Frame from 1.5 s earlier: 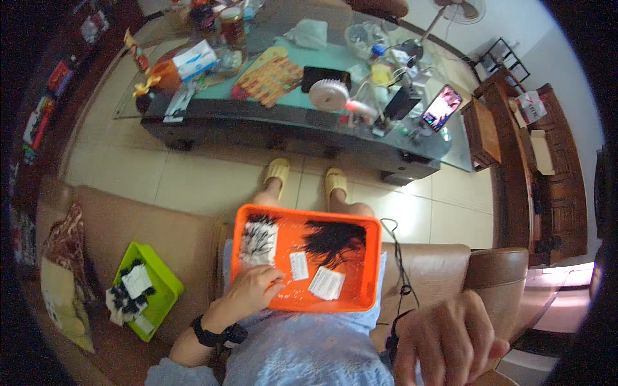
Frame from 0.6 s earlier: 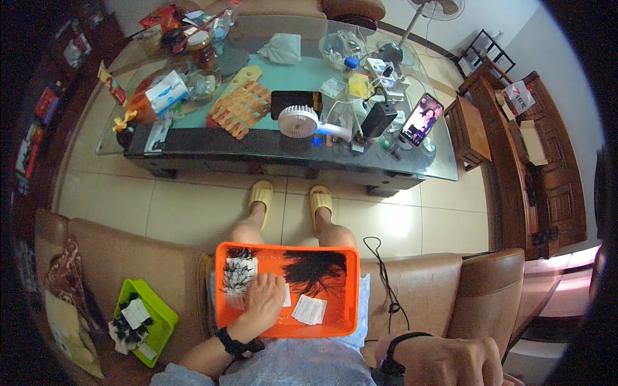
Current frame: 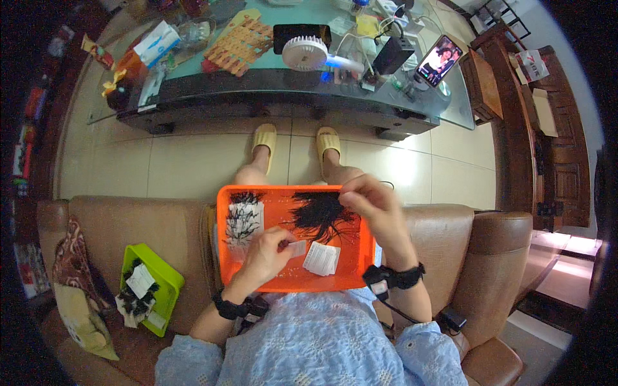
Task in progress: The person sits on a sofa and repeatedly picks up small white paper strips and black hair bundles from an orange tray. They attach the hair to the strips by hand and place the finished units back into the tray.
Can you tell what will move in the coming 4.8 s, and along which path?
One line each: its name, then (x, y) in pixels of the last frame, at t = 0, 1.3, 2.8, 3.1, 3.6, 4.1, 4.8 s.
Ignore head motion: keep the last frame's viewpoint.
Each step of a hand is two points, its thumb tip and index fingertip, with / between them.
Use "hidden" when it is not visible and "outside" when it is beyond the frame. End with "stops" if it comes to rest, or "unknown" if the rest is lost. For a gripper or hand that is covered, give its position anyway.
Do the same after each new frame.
white paper tag: (296, 248) (289, 246) (298, 220) (300, 219) (298, 218) (302, 220) (299, 236)
thin black string: hidden hidden (303, 224) (300, 224) (298, 220) (299, 221) (288, 226)
left hand: (293, 246)/(290, 241) (281, 238)/(280, 227) (290, 224)/(287, 221) (295, 225)/(296, 220) (289, 218)/(291, 213) (294, 223)/(295, 218) (280, 223)/(279, 225)
right hand: (352, 199)/(350, 197) (319, 216)/(317, 214) (303, 228)/(304, 228) (301, 227)/(304, 226) (304, 226)/(303, 225) (304, 225)/(308, 223) (294, 236)/(292, 233)

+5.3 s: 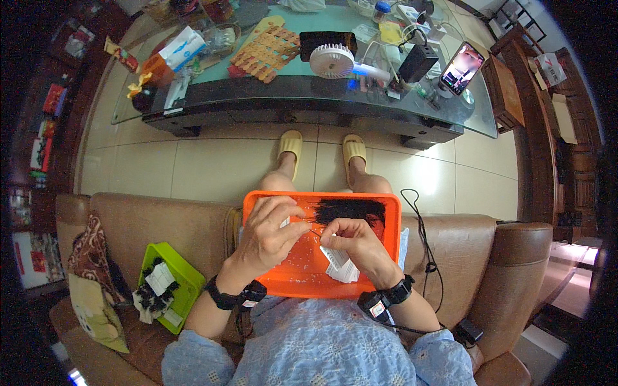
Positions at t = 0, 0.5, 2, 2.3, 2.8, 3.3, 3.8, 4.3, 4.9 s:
left hand: (298, 230)/(304, 224) (316, 236)/(313, 234) (305, 220)/(302, 216) (311, 228)/(310, 225) (313, 228)/(312, 230) (315, 232)/(315, 229) (316, 230)/(318, 229) (318, 235)/(318, 231) (318, 228)/(321, 222)
right hand: (324, 239)/(323, 239) (328, 235)/(326, 230) (325, 233)/(321, 230) (328, 228)/(323, 224) (324, 236)/(325, 229) (324, 235)/(323, 230) (328, 231)/(327, 231) (327, 232)/(327, 234) (330, 238)/(332, 233)

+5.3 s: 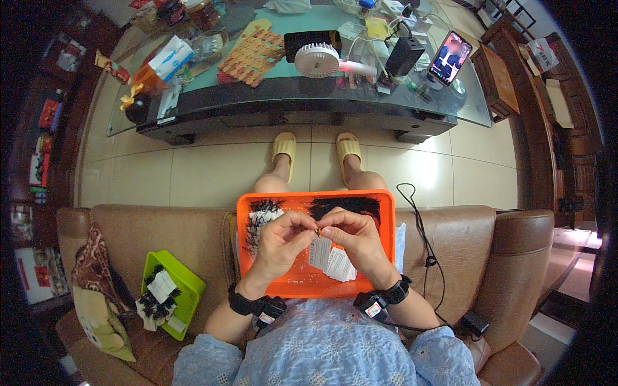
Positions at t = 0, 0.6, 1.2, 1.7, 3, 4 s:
white paper tag: hidden hidden hidden hidden (325, 262) (317, 244)
left hand: (312, 232)/(312, 226) (312, 236)/(309, 216) (315, 241)/(309, 223) (315, 249)/(308, 235) (319, 258)/(316, 249) (311, 241)/(305, 236)
right hand: (324, 230)/(319, 230) (328, 224)/(326, 226) (325, 234)/(322, 233) (318, 240)/(317, 242) (350, 243)/(347, 239) (327, 248)/(332, 242)

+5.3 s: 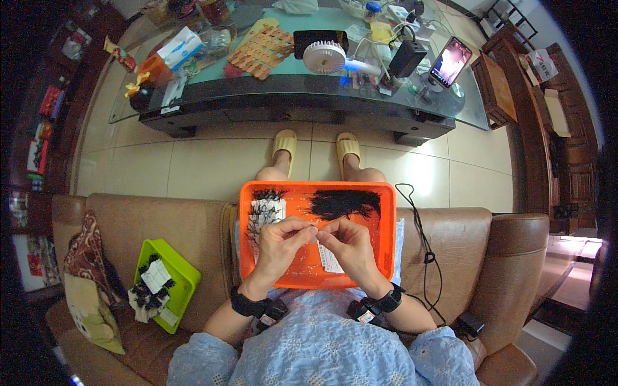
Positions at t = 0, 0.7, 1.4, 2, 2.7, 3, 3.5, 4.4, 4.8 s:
white paper tag: (315, 232) (311, 245) (328, 261) (328, 249) (328, 252) (329, 254) (328, 252) (321, 255) (311, 257)
left hand: (311, 229)/(315, 228) (306, 228)/(307, 231) (295, 231)/(300, 225) (312, 238)/(309, 236) (311, 236)/(310, 234) (313, 233)/(313, 233) (315, 236)/(314, 235) (317, 234)/(317, 228) (316, 236)/(312, 220)

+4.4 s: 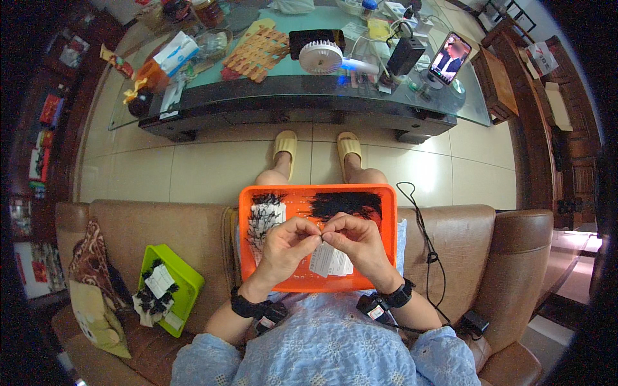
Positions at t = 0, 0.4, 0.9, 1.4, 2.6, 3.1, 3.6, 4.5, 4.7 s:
white paper tag: (322, 260) (311, 261) (316, 266) (314, 270) hidden hidden hidden hidden hidden
white paper tag: hidden hidden hidden hidden (324, 248) (321, 237) (324, 236) (324, 239) (321, 234)
left hand: (317, 238)/(317, 232) (316, 240)/(311, 224) (319, 247)/(313, 229) (314, 254)/(309, 240) (318, 240)/(315, 235) (313, 233)/(306, 222) (317, 236)/(311, 226) (320, 239)/(323, 237) (316, 233)/(317, 232)
right hand: (325, 237)/(323, 236) (329, 232)/(328, 234) (327, 239)/(325, 237) (318, 244)/(316, 245) (345, 232)/(346, 228) (325, 241)/(331, 237) (329, 240)/(333, 220) (325, 242)/(328, 232) (327, 245)/(324, 241)

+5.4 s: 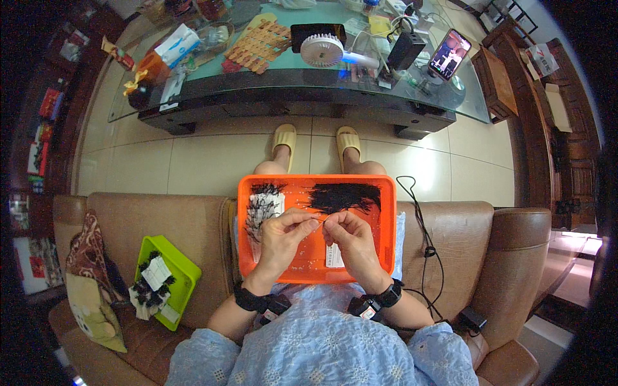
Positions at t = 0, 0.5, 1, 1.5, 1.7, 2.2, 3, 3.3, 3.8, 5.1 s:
white paper tag: (320, 220) (318, 221) (319, 249) (321, 248) (324, 249) (331, 251) (329, 245) (329, 246) (330, 246) (316, 245)
thin black string: (322, 223) (320, 221) (311, 226) (308, 224) (309, 223) (315, 228) (316, 227) (312, 226) (316, 227) (317, 223)
left hand: (315, 223)/(316, 221) (310, 222)/(313, 221) (304, 222)/(308, 222) (296, 217)/(302, 215) (299, 215)/(301, 211) (301, 226)/(303, 223) (312, 230)/(310, 230) (309, 230)/(310, 230) (309, 230)/(309, 228) (313, 223)/(314, 220)
right hand: (328, 221)/(327, 226) (324, 225)/(328, 226) (319, 236)/(322, 235) (314, 232)/(312, 230) (318, 231)/(318, 232) (322, 236)/(319, 235) (321, 234)/(321, 230) (320, 235)/(319, 227) (321, 228)/(325, 227) (321, 235)/(323, 229)

